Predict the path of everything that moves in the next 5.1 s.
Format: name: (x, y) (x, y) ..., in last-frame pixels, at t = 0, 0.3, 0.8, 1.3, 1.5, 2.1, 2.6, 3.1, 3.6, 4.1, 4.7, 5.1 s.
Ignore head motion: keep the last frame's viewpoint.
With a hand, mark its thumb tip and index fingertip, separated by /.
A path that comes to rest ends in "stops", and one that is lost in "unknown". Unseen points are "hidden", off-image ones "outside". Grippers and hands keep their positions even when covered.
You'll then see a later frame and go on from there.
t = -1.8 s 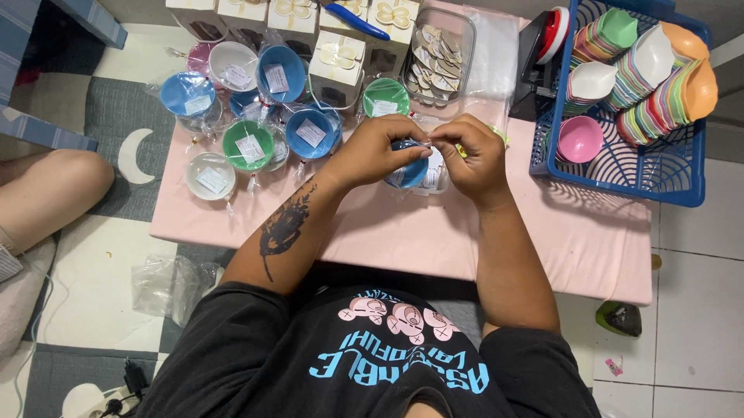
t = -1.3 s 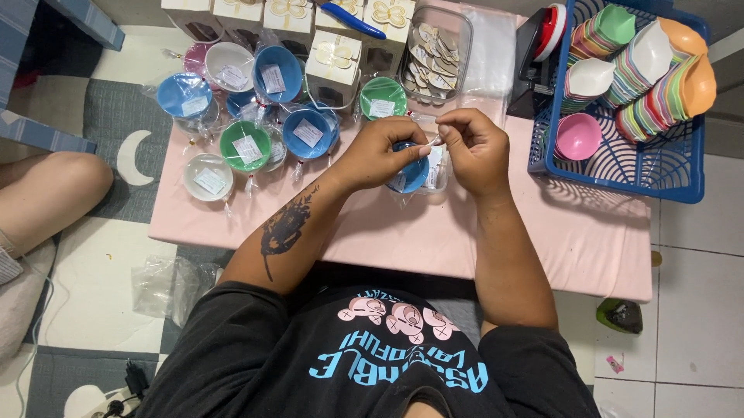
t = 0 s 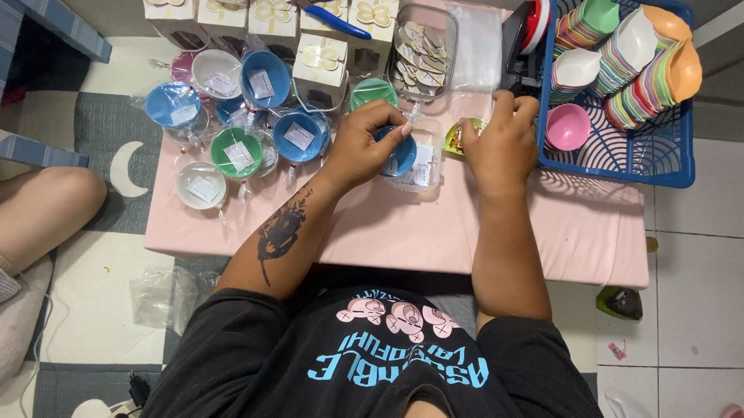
blue bowl wrapped in clear plastic: (395, 153) (394, 154) (395, 154) (395, 154) (394, 155) (395, 155) (398, 157) (404, 168) (404, 169) (402, 168) (403, 162) (401, 161)
gold twist tie: hidden hidden hidden hidden hidden hidden (448, 143) (430, 145) (428, 143) (424, 144) (421, 140) (422, 135)
left hand: (407, 126)/(408, 130) (406, 126)/(407, 130) (407, 126)/(408, 130) (408, 129)/(409, 133) (407, 127)/(408, 131) (406, 127)/(409, 131) (409, 132)/(410, 136) (419, 144)/(418, 148) (423, 146)/(420, 149) (422, 145)/(418, 151) (418, 142)/(417, 147) (414, 131)/(418, 138)
right hand: (466, 125)/(496, 100) (494, 116)/(495, 97) (477, 129)/(462, 131) (461, 142)/(463, 134) (462, 145)/(465, 136) (465, 137)/(463, 131) (453, 144)/(448, 140) (436, 144)/(436, 140) (430, 144)/(432, 141) (427, 150)/(430, 143) (423, 142)/(428, 138) (427, 134)/(431, 132)

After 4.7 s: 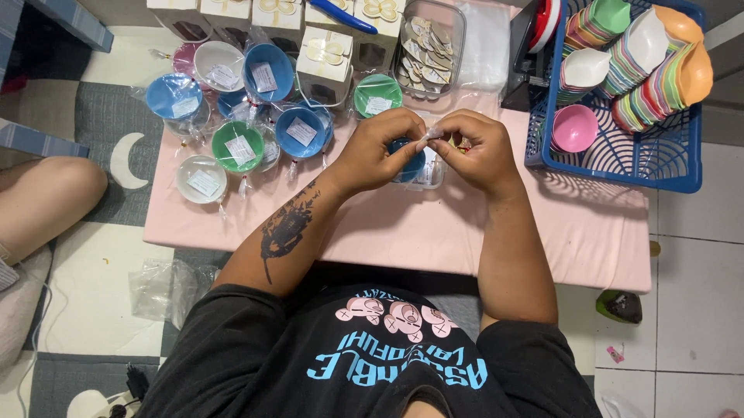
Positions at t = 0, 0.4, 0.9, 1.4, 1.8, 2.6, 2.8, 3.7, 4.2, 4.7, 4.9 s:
blue bowl wrapped in clear plastic: (407, 160) (406, 159) (410, 166) (407, 170) (406, 171) (408, 150) (409, 145) (412, 146) (407, 155) (407, 149) hidden
gold twist tie: (427, 138) (428, 133) (424, 140) (424, 145) (424, 148) (426, 129) (428, 127) (432, 124) (427, 134) stops
left hand: (423, 140)/(422, 146) (420, 129)/(424, 136) (424, 136)/(429, 146) (422, 142)/(423, 151) (420, 144)/(422, 154) (418, 133)/(424, 120) (418, 130)/(429, 119) (418, 125)/(429, 122) (422, 134)/(424, 129) stops
right hand: (428, 141)/(434, 136) (433, 132)/(436, 130) (427, 146)/(437, 141) (423, 149)/(429, 132) (424, 152)/(427, 143) (425, 129)/(435, 125) (427, 127)/(437, 124) (428, 122)/(439, 122) (426, 126)/(432, 136) stops

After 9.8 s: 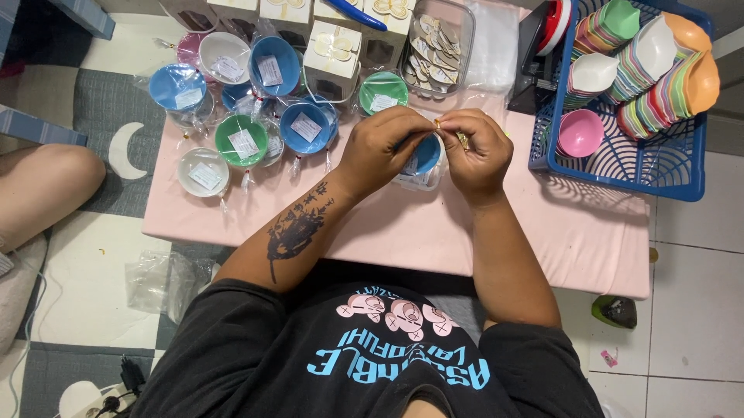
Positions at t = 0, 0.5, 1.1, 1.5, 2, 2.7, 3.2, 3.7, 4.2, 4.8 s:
blue bowl wrapped in clear plastic: (421, 152) (419, 158) (419, 162) (418, 160) (414, 158) (425, 130) (434, 96) (475, 77) (449, 85) (391, 100)
left hand: (427, 126)/(438, 125) (427, 131)/(437, 127) (430, 133)/(437, 127) (427, 129)/(434, 124) (425, 129)/(429, 117) (413, 114)/(420, 87) (416, 114)/(411, 74) (407, 100)/(404, 66) (423, 118)/(412, 76) (378, 105)/(382, 74)
right hand: (435, 122)/(444, 125) (435, 127)/(445, 133) (436, 129)/(447, 137) (440, 124)/(446, 126) (435, 127)/(435, 120) (462, 123)/(464, 126) (468, 116)/(471, 119) (489, 112)/(488, 126) (468, 121)/(468, 134) (447, 136)/(450, 106)

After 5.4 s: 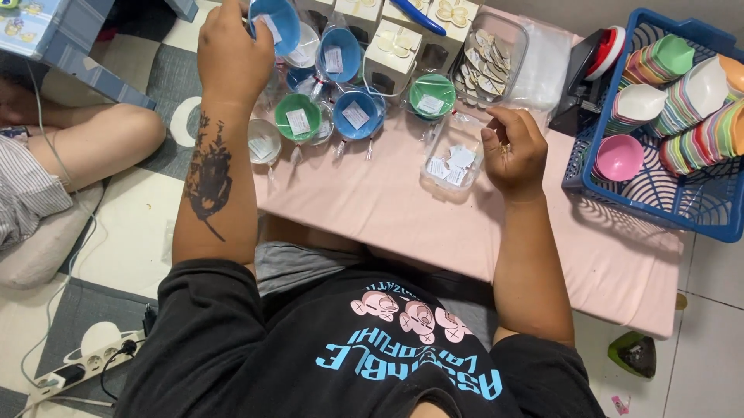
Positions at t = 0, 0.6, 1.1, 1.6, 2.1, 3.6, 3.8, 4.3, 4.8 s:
blue bowl wrapped in clear plastic: (273, 26) (294, 37) (303, 34) stops
empty clear plastic bag: hidden hidden hidden (548, 62) (548, 62) (547, 64) (548, 67) (535, 120) (504, 116)
left hand: (257, 21)/(250, 20) (281, 21)/(264, 37) (314, 22)/(309, 9) (471, 93)/(482, 78) (471, 118)/(478, 109) (469, 117)/(474, 109) (477, 129)/(479, 126) (482, 138)/(487, 133) (477, 125)/(484, 119)
right hand: (488, 127)/(489, 111) (494, 124)/(493, 114) (539, 116)/(537, 104) (529, 142)/(521, 138) (527, 123)/(538, 100) (536, 94)/(538, 106) (527, 104)/(531, 103) (550, 108)/(552, 103) (499, 111)/(539, 84)

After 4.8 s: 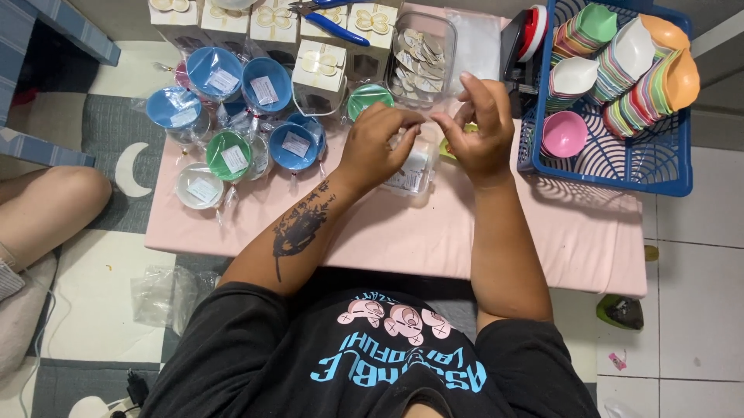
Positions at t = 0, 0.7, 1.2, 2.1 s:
empty clear plastic bag: (434, 123) (420, 105) (400, 97) (418, 99)
left hand: (417, 130)/(423, 123) (408, 104)/(404, 107) (395, 94)/(391, 106) (404, 104)/(417, 92)
right hand: (435, 112)/(465, 81) (454, 103)/(459, 88) (425, 123)/(423, 114) (447, 104)/(440, 88)

